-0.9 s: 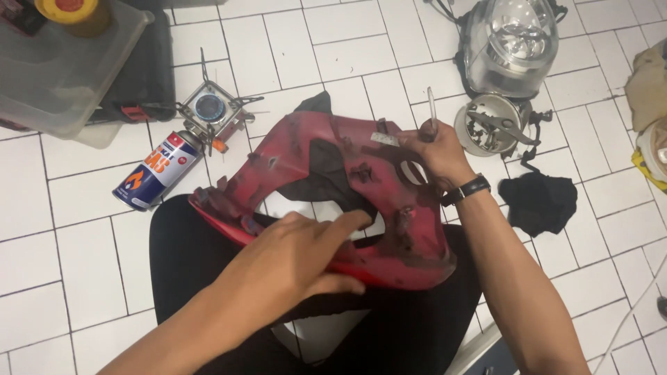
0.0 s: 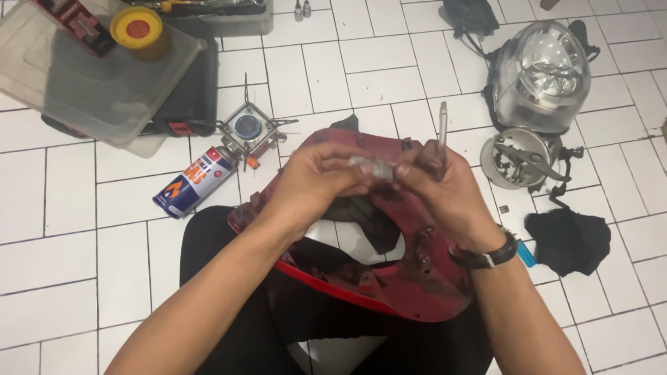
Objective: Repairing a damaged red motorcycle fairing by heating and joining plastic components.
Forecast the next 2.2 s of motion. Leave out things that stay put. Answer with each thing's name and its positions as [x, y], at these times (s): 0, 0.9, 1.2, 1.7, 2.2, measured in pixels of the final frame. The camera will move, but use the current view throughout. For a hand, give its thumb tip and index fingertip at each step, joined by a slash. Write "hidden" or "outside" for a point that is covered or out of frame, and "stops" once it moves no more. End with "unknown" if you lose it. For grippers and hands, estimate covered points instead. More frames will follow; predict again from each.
thin white cigarette-like stick: [443, 125] [429, 105] [406, 112] [395, 114] [415, 105]
small silvery strip: [373, 168] hidden hidden [471, 137] hidden
dark pointed blade-like piece: [429, 159] [443, 134] [450, 142] hidden hidden
left hand: [368, 173]/[371, 161] [385, 120]/[396, 96] [411, 105]/[427, 117] [394, 117]/[390, 123] [424, 116]/[415, 130]
right hand: [403, 168]/[423, 172] [439, 142]/[427, 136] [450, 148]/[442, 137] [464, 142]/[464, 145] [452, 131]/[454, 116]

